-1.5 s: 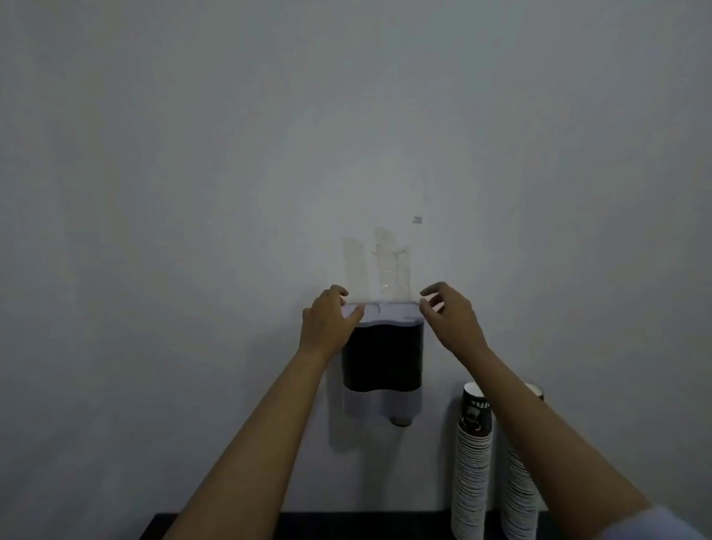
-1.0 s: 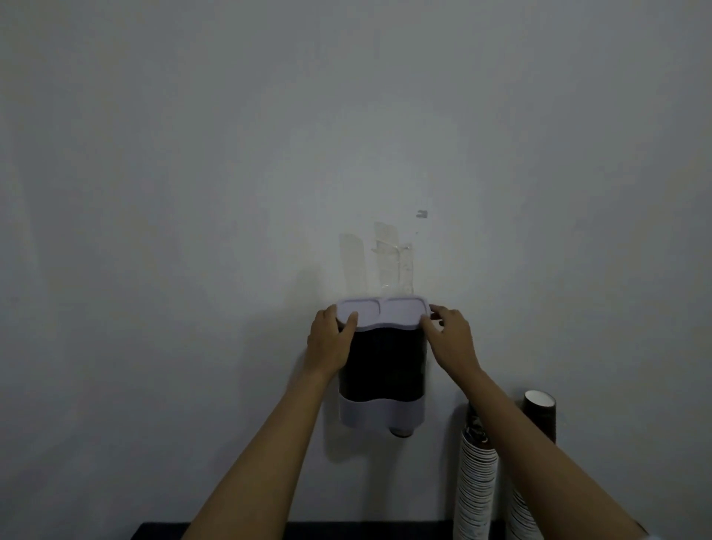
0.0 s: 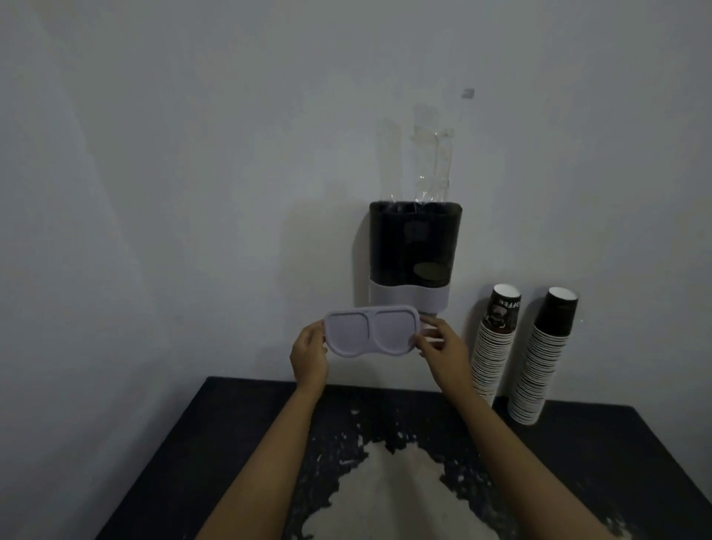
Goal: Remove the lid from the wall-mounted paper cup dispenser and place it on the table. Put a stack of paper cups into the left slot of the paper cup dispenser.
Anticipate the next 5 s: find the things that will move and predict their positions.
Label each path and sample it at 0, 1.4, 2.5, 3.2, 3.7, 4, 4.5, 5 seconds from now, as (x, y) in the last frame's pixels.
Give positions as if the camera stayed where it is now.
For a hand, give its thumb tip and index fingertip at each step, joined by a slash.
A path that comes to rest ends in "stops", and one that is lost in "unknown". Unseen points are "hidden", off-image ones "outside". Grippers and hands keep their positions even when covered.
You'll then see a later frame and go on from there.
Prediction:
lavender dispenser lid: (372, 331) (394, 448) stops
paper cup stack with pale patterned end cup: (485, 380) hidden (486, 377) (475, 397) (471, 384) (441, 379) (385, 379) (355, 386)
paper cup stack with black coffee-print end cup: (500, 323) (500, 323) (502, 304) (438, 350) (378, 416) (387, 449) (366, 464) (355, 487)
left hand: (319, 328)/(330, 322) (361, 453)/(361, 464) (523, 336)/(495, 303) (451, 390)/(436, 362) (358, 425)/(367, 426) (353, 456)/(381, 459) (338, 441)/(371, 471) (373, 445)/(348, 404)
right hand: (418, 335)/(418, 319) (432, 466)/(431, 463) (501, 378)/(469, 383) (480, 393)/(474, 410) (452, 392)/(488, 393) (421, 405)/(439, 376) (373, 420)/(383, 372) (366, 411)/(366, 383)

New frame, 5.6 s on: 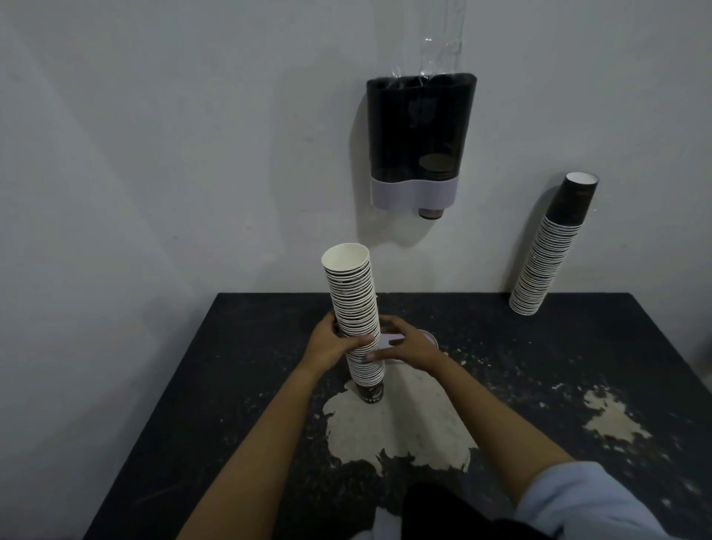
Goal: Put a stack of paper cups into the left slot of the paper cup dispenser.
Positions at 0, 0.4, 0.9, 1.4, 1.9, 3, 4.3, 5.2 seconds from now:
paper cup stack with pale patterned end cup: (353, 289) (360, 292) (355, 288) (356, 291) (356, 294) (353, 279) (345, 257) (353, 174)
left hand: (372, 339)/(350, 309) (376, 340)/(356, 312) (373, 337)/(351, 309) (375, 342)/(351, 311) (374, 343)/(350, 312) (373, 327)/(355, 299) (365, 299)/(348, 270) (350, 166)/(353, 159)
right hand: (369, 357)/(375, 318) (364, 354)/(371, 319) (363, 355)/(370, 317) (366, 356)/(371, 320) (364, 358)/(369, 321) (360, 346)/(365, 314) (357, 326)/(363, 299) (370, 235)/(373, 214)

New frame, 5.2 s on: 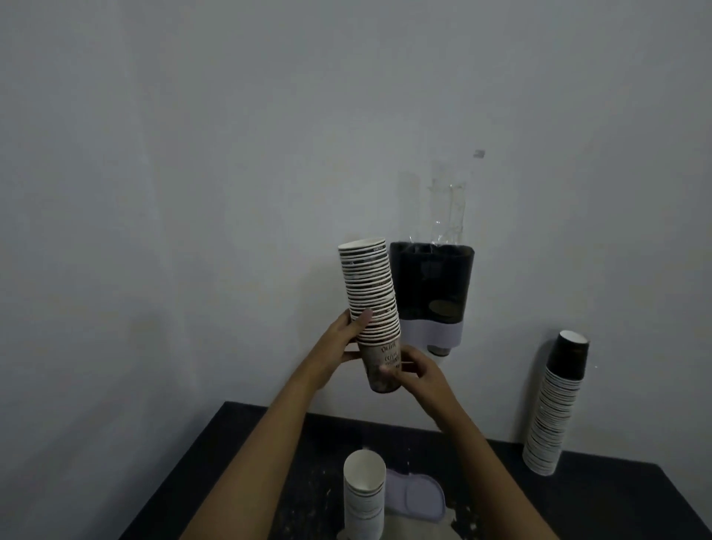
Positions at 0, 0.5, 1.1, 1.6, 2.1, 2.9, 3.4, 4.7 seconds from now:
paper cup stack with pale patterned end cup: (373, 313) (400, 207) (412, 187) (415, 218) (414, 226) (407, 294) stops
left hand: (371, 312)/(374, 303) (401, 205)/(396, 208) (412, 192)/(405, 187) (415, 222)/(408, 218) (415, 227)/(409, 229) (414, 233)/(407, 245) (398, 241)/(391, 243) (385, 326)/(390, 336)
right hand: (382, 367)/(386, 348) (404, 261)/(418, 221) (427, 200)/(418, 193) (433, 199)/(424, 224) (430, 201)/(425, 226) (424, 201)/(423, 219) (436, 227)/(420, 235) (403, 365)/(411, 349)

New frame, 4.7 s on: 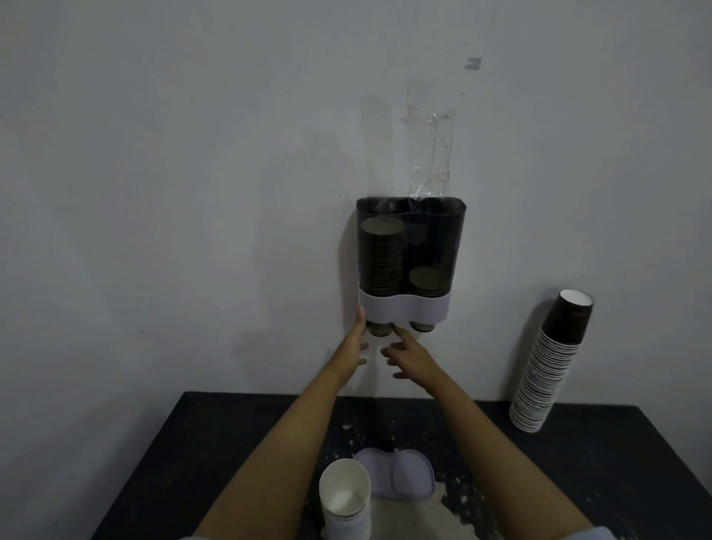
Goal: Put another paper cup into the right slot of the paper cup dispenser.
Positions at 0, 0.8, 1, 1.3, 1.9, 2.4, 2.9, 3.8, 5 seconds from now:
paper cup stack with black coffee-print end cup: (346, 504) (346, 504) (347, 521) (348, 518) (382, 391) (438, 269) (488, 95) (449, 167) (434, 249)
left hand: (358, 307)/(365, 314) (317, 463)/(326, 469) (313, 478)/(327, 500) (311, 489)/(335, 516) (352, 408)/(358, 397) (390, 282)/(406, 276) (434, 121)/(438, 130) (432, 156)/(428, 181) (406, 190)/(412, 194)
right hand: (382, 349)/(391, 326) outside/(367, 495) outside/(366, 495) outside/(360, 492) (374, 395)/(386, 369) (418, 288)/(443, 241) (455, 126)/(497, 81) (428, 192)/(458, 161) (457, 202)/(472, 190)

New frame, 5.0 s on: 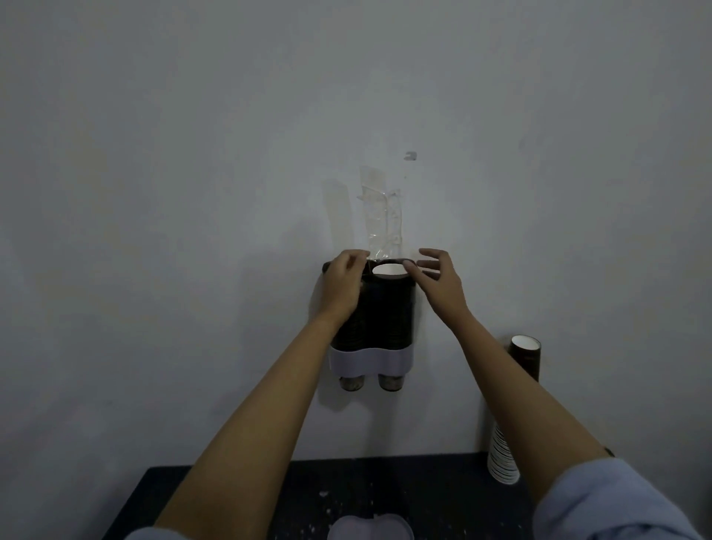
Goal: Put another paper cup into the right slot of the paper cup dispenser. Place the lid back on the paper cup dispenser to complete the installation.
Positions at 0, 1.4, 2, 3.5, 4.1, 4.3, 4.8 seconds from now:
lavender dispenser lid: (370, 529) (370, 529) (370, 529) (369, 538) (361, 510) (353, 473) (352, 358)
left hand: (362, 255)/(368, 257) (367, 380)/(335, 358) (367, 381)/(336, 357) (345, 521)/(335, 525) (330, 505)/(321, 505) (316, 463)/(319, 468) (305, 350)/(299, 355)
right hand: (407, 263)/(420, 253) (384, 381)/(396, 361) (386, 378)/(397, 361) outside/(413, 535) (399, 508)/(404, 513) (388, 454)/(397, 466) (398, 348)/(407, 350)

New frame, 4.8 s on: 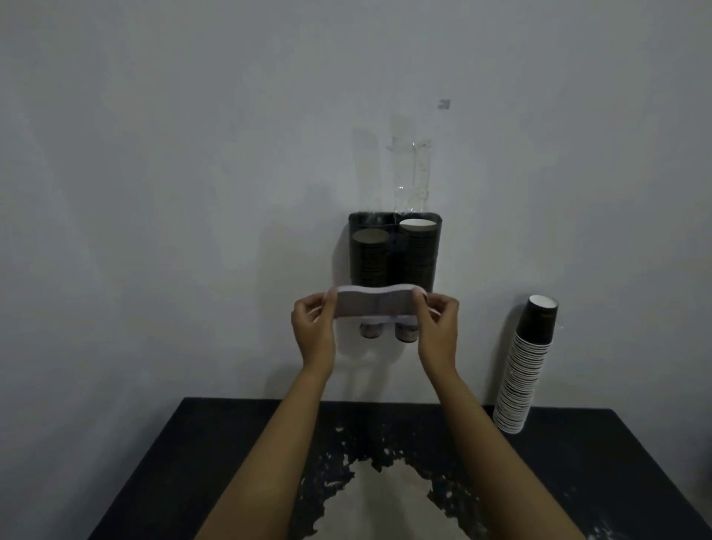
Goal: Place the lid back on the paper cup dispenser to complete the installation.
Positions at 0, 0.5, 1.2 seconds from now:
lavender dispenser lid: (376, 301) (396, 191) (397, 209)
left hand: (332, 291)/(326, 297) (349, 197)/(334, 194) (365, 228)/(350, 214)
right hand: (419, 294)/(427, 298) (445, 198)/(458, 194) (434, 223)/(443, 218)

